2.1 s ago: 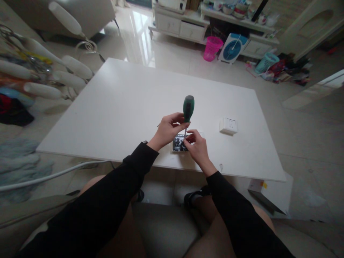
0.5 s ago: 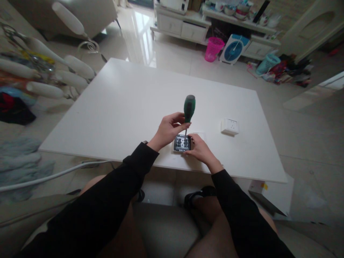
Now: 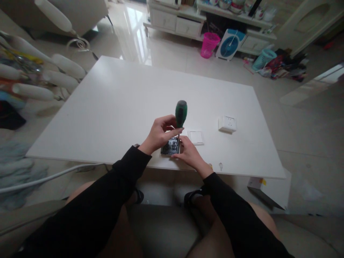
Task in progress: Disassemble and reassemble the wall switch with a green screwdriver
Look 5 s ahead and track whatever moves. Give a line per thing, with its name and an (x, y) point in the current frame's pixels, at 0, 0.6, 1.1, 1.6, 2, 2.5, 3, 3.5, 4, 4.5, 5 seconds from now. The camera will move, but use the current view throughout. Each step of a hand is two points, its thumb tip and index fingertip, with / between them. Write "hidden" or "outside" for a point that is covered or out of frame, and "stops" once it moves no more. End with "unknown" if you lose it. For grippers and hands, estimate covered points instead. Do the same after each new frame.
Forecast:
green-handled screwdriver: (181, 119) (180, 118) (174, 115) (179, 118) (175, 113) (179, 115) (180, 117) (180, 118) (180, 118) (183, 122) (186, 130)
left hand: (183, 131)/(182, 126) (183, 131)/(181, 128) (180, 127)/(178, 121) (181, 130)/(180, 126) (181, 126)/(178, 121) (185, 128)/(181, 123) (184, 129)/(181, 124) (184, 130)/(182, 125) (184, 130)/(182, 126) (184, 133)/(183, 129) (184, 137)/(185, 136)
right hand: (172, 156)/(175, 140) (172, 157)/(175, 139) (172, 158)/(176, 138) (171, 158)/(175, 139) (175, 153)/(179, 134) (174, 151)/(178, 133) stops

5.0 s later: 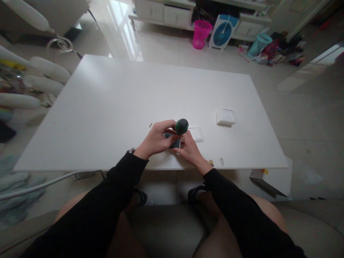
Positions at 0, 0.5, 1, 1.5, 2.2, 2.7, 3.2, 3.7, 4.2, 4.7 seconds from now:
left hand: (180, 136)/(181, 134) (180, 135)/(180, 133) (180, 135)/(182, 133) (189, 134)/(182, 135) (184, 134)/(183, 120) (180, 125)/(184, 131) (173, 113)/(185, 129) (168, 107)/(183, 125) (167, 107)/(184, 123) (167, 106)/(182, 129)

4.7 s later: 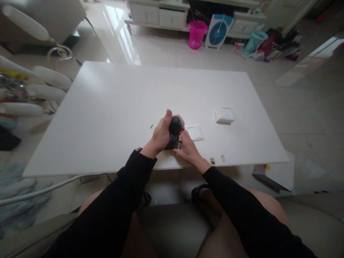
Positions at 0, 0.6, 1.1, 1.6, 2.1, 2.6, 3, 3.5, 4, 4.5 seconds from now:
green-handled screwdriver: (176, 126) (180, 133) (179, 132) (179, 125) (180, 129) (181, 130) (178, 128) (179, 132) (180, 132) (179, 129)
left hand: (167, 107)/(182, 129) (182, 120)/(186, 130) (182, 119)/(185, 134) (180, 117)/(184, 126) (182, 120)/(185, 129) (183, 119)/(183, 126) (182, 117)/(183, 124) (183, 119)/(182, 125) (185, 121)/(183, 125) (179, 115)/(182, 125)

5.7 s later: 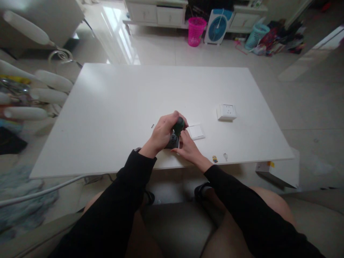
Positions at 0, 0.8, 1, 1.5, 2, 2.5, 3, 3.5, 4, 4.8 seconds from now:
green-handled screwdriver: (179, 125) (176, 126) (179, 127) (180, 127) (179, 123) (178, 124) (137, 107) (138, 108) (140, 109) (147, 114)
small dark screw: (153, 126) (153, 126) (153, 126) (153, 126) (153, 126) (153, 126) (153, 126) (153, 126) (153, 126) (178, 132)
left hand: (178, 109)/(183, 125) (174, 110)/(182, 121) (182, 117)/(182, 125) (177, 111)/(184, 122) (178, 111)/(185, 123) (170, 105)/(184, 123) (114, 86)/(129, 98) (123, 94)/(130, 100) (126, 94)/(132, 101) (113, 91)/(136, 100)
right hand: (171, 149)/(173, 132) (171, 149)/(172, 133) (171, 149)/(173, 133) (171, 149)/(172, 136) (171, 149)/(173, 133) (171, 149)/(172, 132) (173, 149)/(174, 132) (175, 145)/(177, 130) (177, 141)/(177, 130) (176, 141)/(175, 134)

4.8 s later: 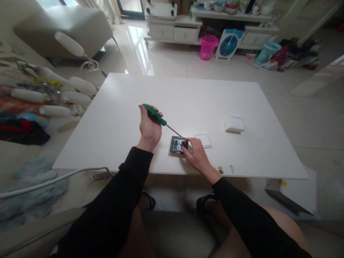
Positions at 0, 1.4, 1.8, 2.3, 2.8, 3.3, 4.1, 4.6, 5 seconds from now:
green-handled screwdriver: (161, 120) (168, 123) (172, 123) (169, 122) (156, 119) (151, 121) (158, 123) (163, 126) (168, 131)
left hand: (135, 100)/(152, 108) (147, 101)/(162, 111) (156, 101)/(169, 111) (152, 99)/(167, 108) (136, 96)/(157, 107) (129, 98)/(153, 113) (140, 100)/(161, 118) (151, 103)/(166, 123) (163, 108)/(173, 131)
right hand: (184, 147)/(183, 141) (186, 144)/(185, 147) (184, 147)/(184, 150) (182, 149)/(183, 147) (180, 154)/(185, 136) (184, 153)/(186, 134) stops

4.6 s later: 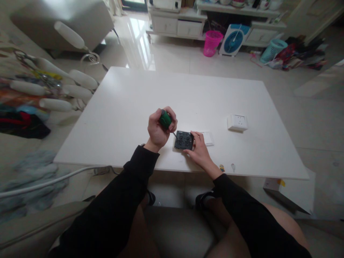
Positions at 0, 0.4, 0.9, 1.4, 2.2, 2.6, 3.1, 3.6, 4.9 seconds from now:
green-handled screwdriver: (166, 122) (172, 127) (175, 131) (168, 127) (169, 128) (171, 128) (171, 129) (175, 132) (179, 130)
left hand: (155, 98)/(170, 119) (167, 104)/(176, 127) (176, 115)/(181, 133) (159, 103)/(174, 130) (165, 108)/(177, 132) (168, 111)/(179, 133) (168, 112)/(178, 134) (177, 122)/(183, 137) (185, 120)/(182, 127)

